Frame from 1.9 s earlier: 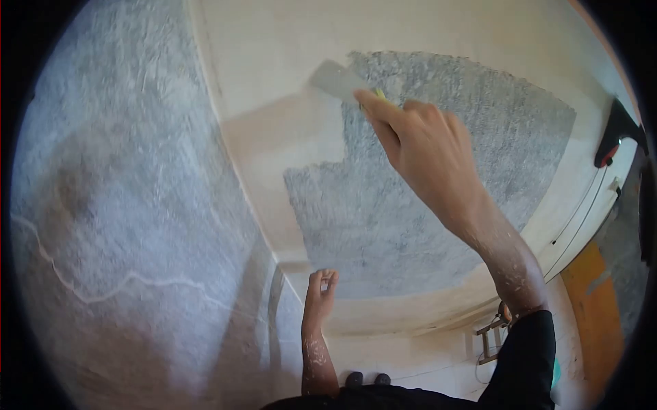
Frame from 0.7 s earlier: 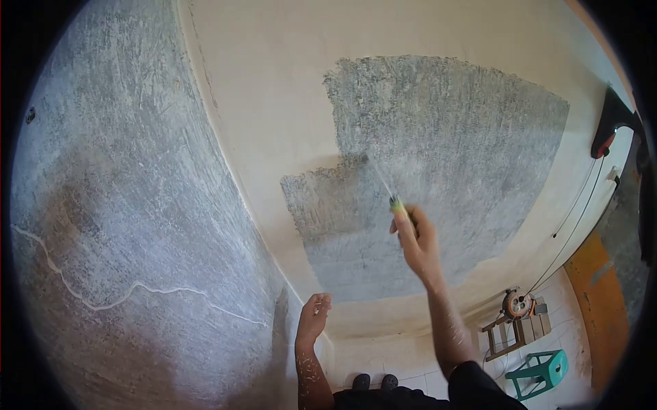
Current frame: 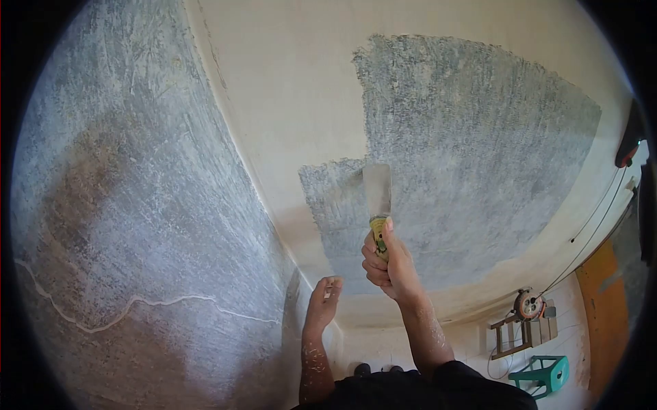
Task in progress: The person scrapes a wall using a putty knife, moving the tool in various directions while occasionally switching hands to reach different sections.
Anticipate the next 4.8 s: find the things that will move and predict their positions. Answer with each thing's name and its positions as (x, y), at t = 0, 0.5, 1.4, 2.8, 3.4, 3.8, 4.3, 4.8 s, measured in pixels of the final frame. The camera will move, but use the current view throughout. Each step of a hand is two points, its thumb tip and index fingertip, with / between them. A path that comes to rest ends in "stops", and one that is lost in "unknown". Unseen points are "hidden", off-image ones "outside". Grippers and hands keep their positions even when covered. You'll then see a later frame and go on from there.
putty knife with yellow-green handle: (380, 211) (362, 157) (364, 206) (365, 186) (367, 201) (367, 197) (362, 193) (366, 177)
left hand: (339, 282)/(340, 281) (337, 286)/(337, 286) (343, 278)/(332, 269) stops
right hand: (391, 220)/(375, 251) (379, 193)/(373, 233) (370, 212)/(365, 248) (373, 201)/(369, 240) (374, 201)/(366, 239) (372, 209)/(369, 247) (366, 201)/(361, 241) (376, 185)/(369, 226)

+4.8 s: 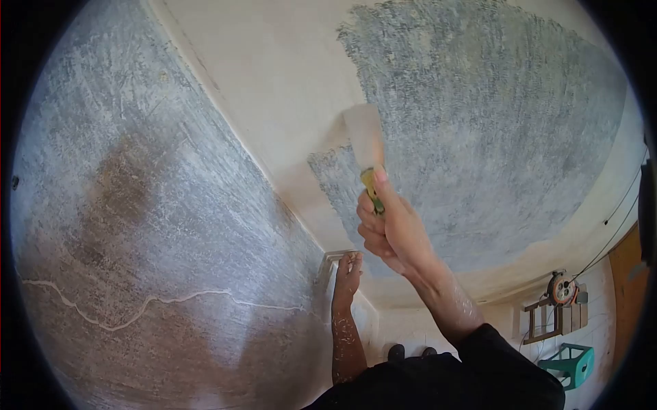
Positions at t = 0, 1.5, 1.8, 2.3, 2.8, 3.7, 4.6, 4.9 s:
putty knife with yellow-green handle: (371, 162) (357, 147) (367, 178) (358, 169) (368, 178) (356, 169) (355, 139) (363, 157)
left hand: (359, 256)/(359, 255) (365, 259)/(362, 253) (362, 260)/(353, 254) (367, 263)/(351, 252) (364, 264)/(347, 251) (356, 260)/(340, 246) (348, 265)/(341, 255) (353, 269)/(351, 260)
right hand: (382, 170)/(378, 214) (369, 169)/(368, 210) (372, 185)/(369, 224) (363, 172)/(363, 215) (376, 185)/(374, 228) (361, 176)/(366, 217) (364, 142)/(364, 188) (371, 155)/(368, 201)

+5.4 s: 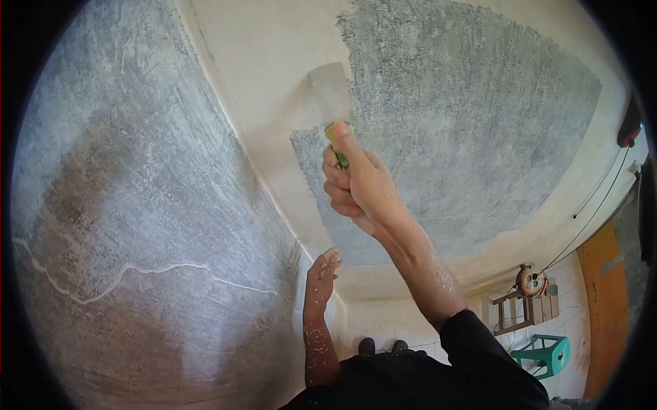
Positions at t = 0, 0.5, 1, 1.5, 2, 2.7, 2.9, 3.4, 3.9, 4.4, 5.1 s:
putty knife with yellow-green handle: (336, 118) (348, 119) (356, 108) (360, 125) (351, 189) (329, 182) (332, 196) (327, 163) (311, 171) (304, 170) (298, 186)
left hand: (334, 258)/(336, 252) (330, 268)/(332, 263) (332, 258)/(305, 251) (323, 254)/(300, 247) (346, 256)/(325, 234) (334, 202)/(319, 181) (339, 210)/(324, 191) (330, 188)/(316, 166) (321, 192)/(305, 172) (314, 189)/(299, 171) (304, 204)/(291, 187)
right hand: (343, 123)/(341, 167) (351, 125)/(347, 165) (359, 116)/(357, 154) (361, 124)/(356, 158) (360, 189)/(341, 219) (429, 225)/(424, 222) (464, 218)/(474, 205) (425, 215)/(458, 196) (424, 221)/(459, 201) stops

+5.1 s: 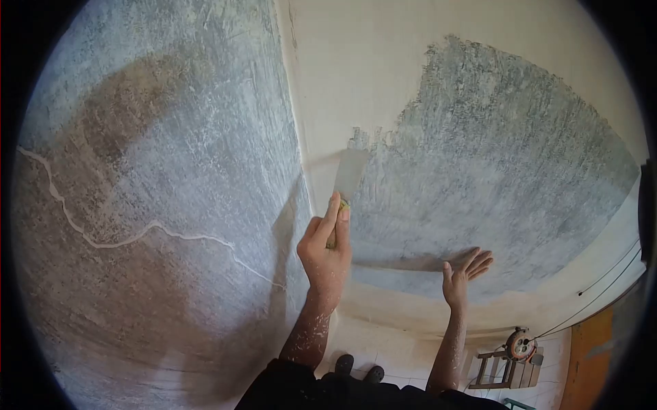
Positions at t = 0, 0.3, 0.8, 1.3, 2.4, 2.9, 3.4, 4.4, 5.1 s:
putty knife with yellow-green handle: (343, 196) (345, 194) (345, 195) (343, 123) (356, 177) (362, 191) (366, 174) (389, 174) (385, 162)
left hand: (344, 214)/(336, 194) (346, 213)/(337, 193) (346, 207)/(336, 186) (343, 161)/(331, 136) (354, 200)/(348, 176) (365, 212)/(356, 191) (369, 197)/(360, 173) (395, 193)/(381, 171) (387, 191)/(375, 168)
right hand: (445, 262)/(479, 249) (445, 265)/(480, 249) (425, 266)/(467, 247) (424, 272)/(465, 248) (422, 271)/(464, 252) (423, 273)/(463, 249) (423, 272)/(460, 247) (423, 281)/(455, 252) (423, 284)/(455, 252)

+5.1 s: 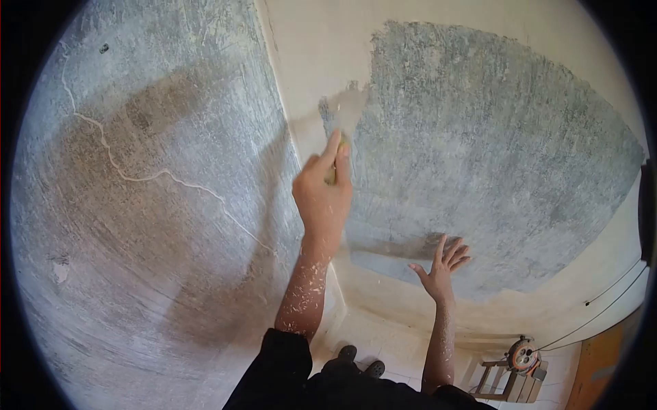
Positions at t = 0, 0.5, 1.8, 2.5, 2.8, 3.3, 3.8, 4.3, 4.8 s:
putty knife with yellow-green handle: (342, 134) (348, 110) (312, 154) (319, 139) (329, 136) (350, 113) (345, 124) (346, 129) (338, 109)
left hand: (344, 159)/(335, 140) (353, 126)/(339, 107) (316, 171)/(311, 157) (319, 157)/(316, 143) (329, 158)/(325, 142) (356, 133)/(352, 118) (348, 137)/(345, 123) (348, 142)/(343, 130) (342, 126)/(341, 116)
right hand: (409, 266)/(444, 237) (431, 236)/(458, 215) unknown

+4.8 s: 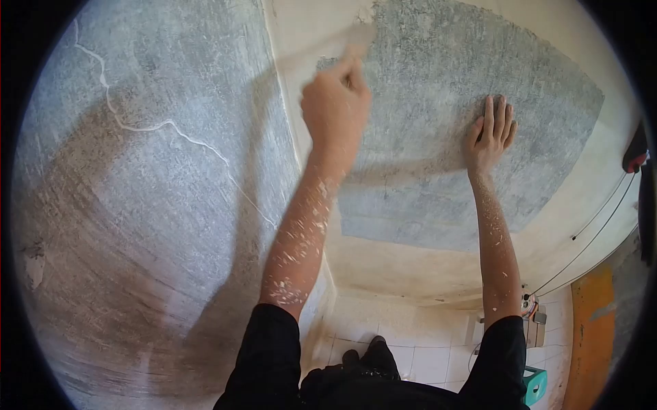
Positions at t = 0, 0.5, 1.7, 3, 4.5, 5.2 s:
putty knife with yellow-green handle: (352, 58) (356, 42) (359, 36) (379, 34) (388, 36) (364, 109)
left hand: (359, 71)/(352, 66) (362, 51)/(357, 52) (365, 41)/(360, 34) (386, 47)/(375, 40) (398, 43)/(378, 35) (369, 127)/(358, 107)

